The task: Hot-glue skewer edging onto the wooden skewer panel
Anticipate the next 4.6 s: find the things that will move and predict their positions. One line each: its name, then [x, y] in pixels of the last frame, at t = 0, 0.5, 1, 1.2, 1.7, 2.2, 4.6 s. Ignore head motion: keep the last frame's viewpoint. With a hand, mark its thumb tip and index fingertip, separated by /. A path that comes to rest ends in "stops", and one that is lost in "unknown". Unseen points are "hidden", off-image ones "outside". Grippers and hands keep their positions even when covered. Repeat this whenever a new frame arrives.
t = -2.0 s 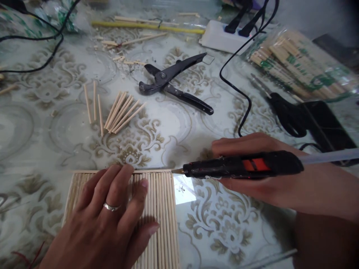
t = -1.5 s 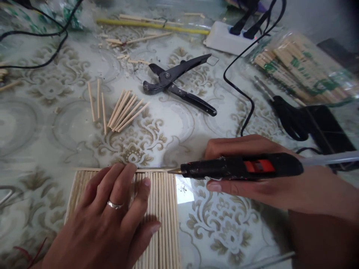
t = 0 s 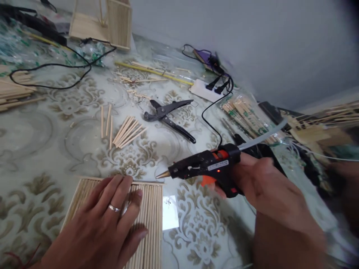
black and red hot glue gun: [208, 164] [220, 190] [200, 194] [200, 195] [189, 198] [222, 201] hidden
left hand: [142, 219]/[140, 196] [142, 215]/[141, 195] [142, 217]/[141, 197] [143, 218]/[141, 199] [144, 221]/[139, 201] [143, 220]/[140, 203] [150, 221]/[143, 209]
right hand: [255, 157]/[208, 165] [272, 168]/[229, 163] [238, 190]/[211, 174] [227, 194]/[203, 177] [210, 204]/[178, 175] [188, 212]/[204, 207] unknown

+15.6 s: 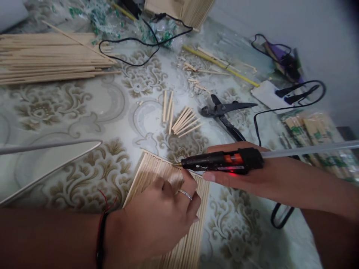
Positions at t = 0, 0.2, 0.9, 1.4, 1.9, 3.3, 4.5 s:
black and red hot glue gun: [223, 161] [218, 158] [198, 148] [201, 150] [202, 153] [207, 153] [210, 157]

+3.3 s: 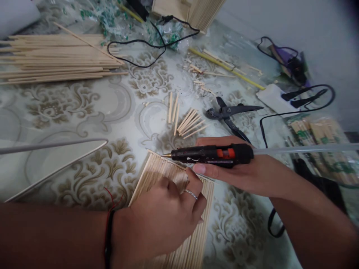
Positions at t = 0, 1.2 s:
right hand: [189, 168]/[206, 170] [193, 173]/[218, 173]

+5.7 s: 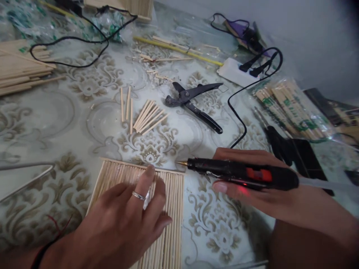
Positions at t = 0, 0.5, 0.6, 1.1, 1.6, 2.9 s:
black and red hot glue gun: [243, 174] [221, 173] [222, 173] [214, 175] [214, 175] [219, 173]
right hand: [213, 182]/[213, 164] [202, 186]/[199, 160] [197, 183]/[198, 164] [188, 183]/[206, 189] [189, 181]/[203, 188] [196, 182]/[200, 179]

